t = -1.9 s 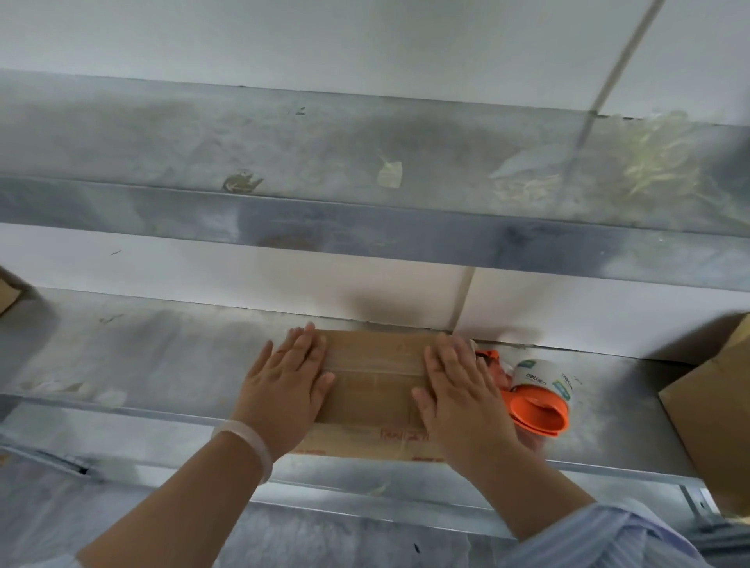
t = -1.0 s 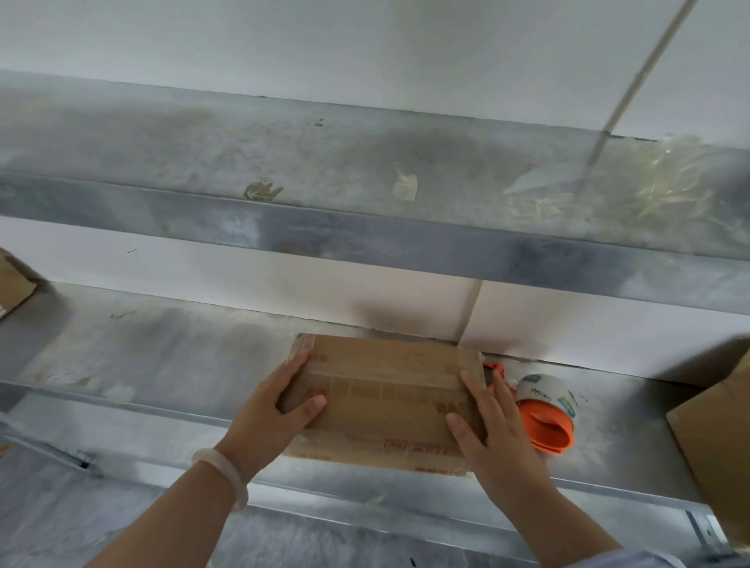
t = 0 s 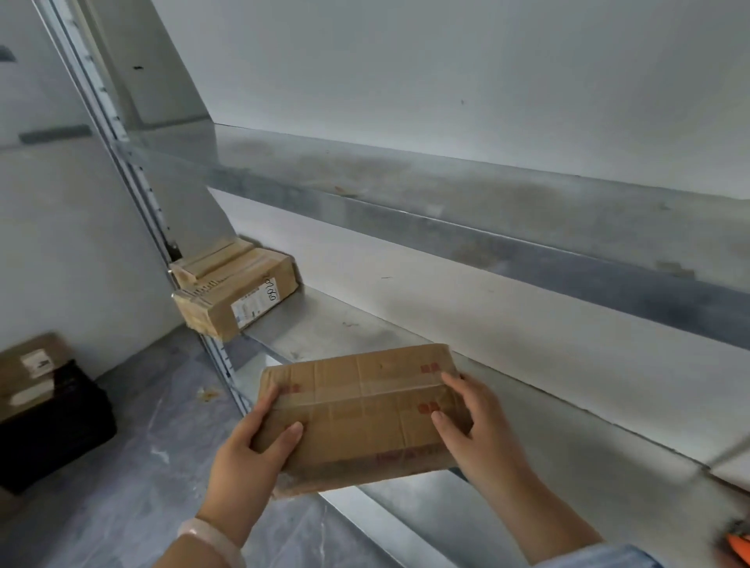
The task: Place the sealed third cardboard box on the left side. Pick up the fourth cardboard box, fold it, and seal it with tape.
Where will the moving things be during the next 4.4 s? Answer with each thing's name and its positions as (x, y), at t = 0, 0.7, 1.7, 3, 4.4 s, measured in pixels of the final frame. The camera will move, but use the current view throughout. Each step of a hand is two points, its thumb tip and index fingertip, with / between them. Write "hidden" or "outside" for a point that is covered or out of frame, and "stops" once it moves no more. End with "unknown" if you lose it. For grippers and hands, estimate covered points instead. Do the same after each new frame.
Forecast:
long taped cardboard box: (361, 416) (269, 311) (250, 291) hidden hidden
left hand: (302, 421)/(282, 379) (236, 323)/(217, 306) (224, 317)/(248, 307) outside outside
right hand: (434, 413)/(439, 372) (310, 317)/(339, 286) (280, 296)/(298, 283) unknown

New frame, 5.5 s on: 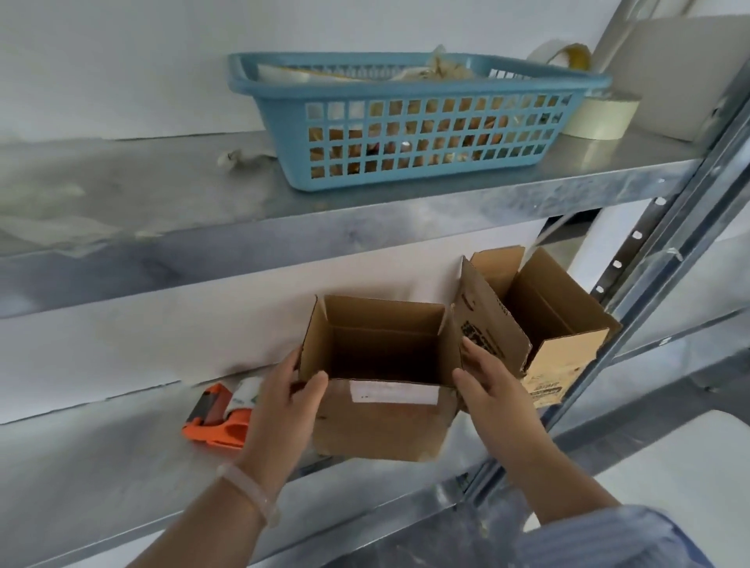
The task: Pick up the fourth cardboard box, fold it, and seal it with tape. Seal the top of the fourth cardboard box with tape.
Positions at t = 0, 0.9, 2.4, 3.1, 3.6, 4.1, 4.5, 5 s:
small cardboard box with white barcode label: (381, 377) (368, 366) (356, 364) (345, 375) (317, 388) (287, 406) (276, 444) (276, 444)
orange tape dispenser: (225, 416) (225, 416) (225, 416) (245, 416) (226, 412) (214, 395) (277, 367) (354, 356)
left hand: (334, 362)/(329, 337) (349, 419)/(342, 360) (332, 376)/(326, 347) (250, 417)/(252, 419) (233, 390)/(215, 400) (148, 409)/(151, 405) (206, 391)/(216, 393) (300, 382)/(336, 368)
right hand: (453, 366)/(456, 332) (416, 405)/(415, 396) (390, 367)/(384, 334) (383, 370)/(372, 343) (360, 376)/(352, 346) (317, 393)/(331, 359) (344, 350)/(332, 332) (376, 351)/(341, 360)

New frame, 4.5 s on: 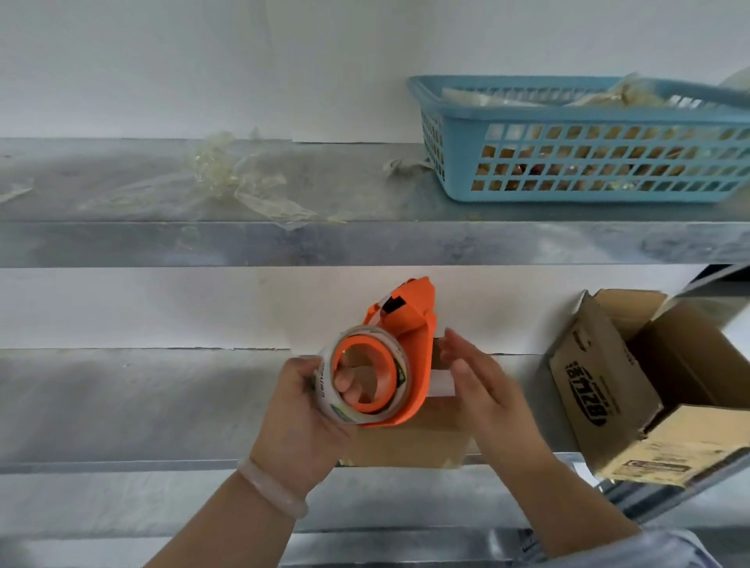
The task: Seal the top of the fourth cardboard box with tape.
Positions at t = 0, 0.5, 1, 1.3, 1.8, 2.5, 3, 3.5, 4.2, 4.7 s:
small cardboard box with white barcode label: (408, 422) (408, 422) (414, 407) (405, 398) (395, 400) stops
orange tape dispenser: (381, 357) (455, 370) (511, 373) (493, 366) (409, 346) (397, 351) (393, 347) (388, 343) (394, 348) (393, 350)
left hand: (342, 359)/(343, 363) (407, 375)/(440, 371) (399, 357)/(394, 320) (386, 379)/(383, 359) (376, 372)/(372, 368) (356, 323)/(363, 342) (353, 341)/(356, 348) (326, 345)/(331, 353) (331, 374)/(336, 378) (336, 375)/(329, 364)
right hand: (452, 356)/(439, 337) (487, 364)/(443, 366) (550, 369)/(514, 345) (527, 366)/(491, 337) (421, 331)/(404, 320) (408, 339)/(397, 329) (410, 337)/(389, 323) (405, 335)/(379, 316) (396, 343)/(381, 318) (395, 343)/(384, 319)

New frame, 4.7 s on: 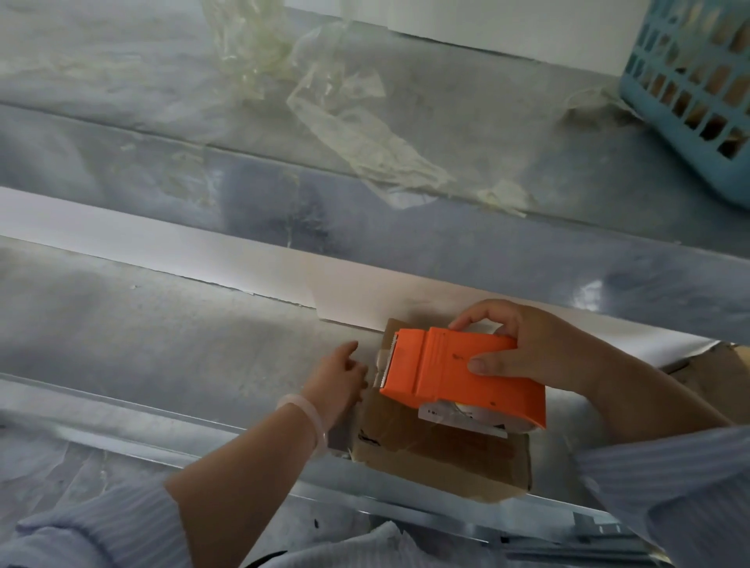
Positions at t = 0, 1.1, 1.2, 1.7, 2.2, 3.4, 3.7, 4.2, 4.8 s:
small cardboard box with white barcode label: (441, 433) (444, 430) (444, 430) (451, 408) (473, 420) (423, 404) (417, 405) (419, 405) (408, 400)
orange tape dispenser: (463, 377) (470, 375) (474, 378) (571, 395) (567, 403) (611, 423) (631, 438) (611, 447) (594, 457)
left hand: (367, 360)/(359, 342) (378, 346)/(391, 347) (377, 346)/(389, 343) (385, 344)/(389, 328) (475, 394)/(455, 331) (424, 411)/(405, 332) (414, 410)/(392, 346) (416, 411)/(395, 345) (460, 429)/(461, 389)
right hand: (463, 362)/(453, 324) (478, 361)/(460, 329) (490, 362)/(467, 338) (571, 383)/(551, 358) (556, 389)/(550, 366) (630, 420)/(589, 386) (641, 433)/(613, 404) (586, 443)/(575, 421) (569, 453)/(559, 428)

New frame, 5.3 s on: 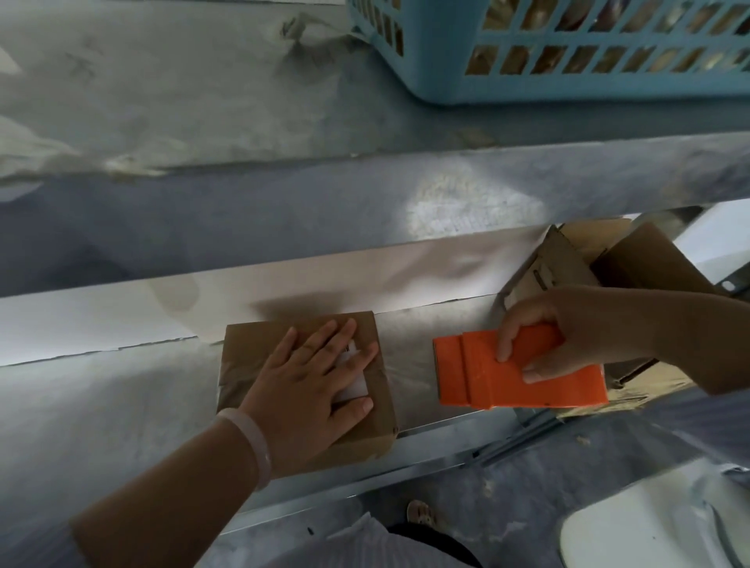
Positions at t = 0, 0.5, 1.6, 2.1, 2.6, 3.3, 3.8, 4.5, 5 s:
small cardboard box with white barcode label: (307, 390) (307, 387) (301, 385) (274, 394) (257, 402) (266, 400) (259, 400) (253, 404) (249, 406)
orange tape dispenser: (519, 370) (444, 397) (433, 345) (426, 363) (420, 368) stops
left hand: (369, 394)/(371, 346) (368, 394)/(371, 349) (360, 395)/(363, 348) (338, 394)/(342, 341) (326, 391)/(307, 328) (240, 368)/(174, 327) (189, 361)/(157, 334) (231, 436)/(228, 386) (216, 418)/(175, 355)
right hand: (513, 381)/(493, 359) (420, 394)/(413, 368) (463, 421)/(441, 385) (436, 410)/(407, 380) (317, 371)/(340, 330) (293, 355)/(298, 367) (314, 345)/(333, 334) (288, 439)/(288, 374) (289, 406)/(302, 335)

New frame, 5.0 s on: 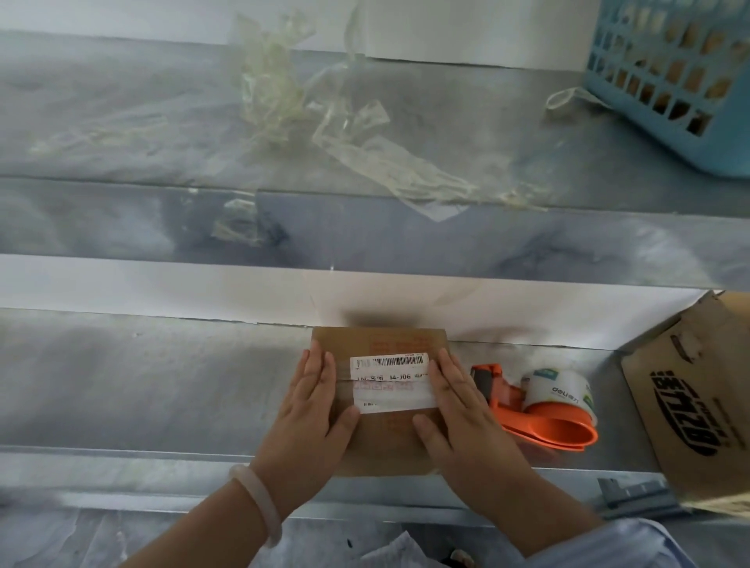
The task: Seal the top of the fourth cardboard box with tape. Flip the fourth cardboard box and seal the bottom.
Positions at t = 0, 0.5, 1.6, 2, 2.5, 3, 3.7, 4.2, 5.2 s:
small cardboard box with white barcode label: (382, 398) (384, 398) (383, 406) (408, 392) (425, 413) stops
orange tape dispenser: (539, 408) (539, 408) (539, 408) (531, 407) (550, 419) (623, 420) (649, 478) (645, 526) outside
left hand: (358, 401)/(324, 339) (366, 412)/(348, 357) (374, 489)/(379, 393) (423, 458)/(392, 387) (527, 490)/(523, 444) (654, 452)/(635, 435) (624, 500)/(619, 473) (465, 385)/(512, 406) (434, 412)/(446, 429)
right hand: (413, 408)/(431, 346) (405, 422)/(408, 372) (410, 442)/(403, 367) (541, 425)/(558, 350) (556, 444)/(576, 409) (625, 521)/(651, 466) (726, 485)/(586, 432) outside/(664, 387) outside/(597, 522)

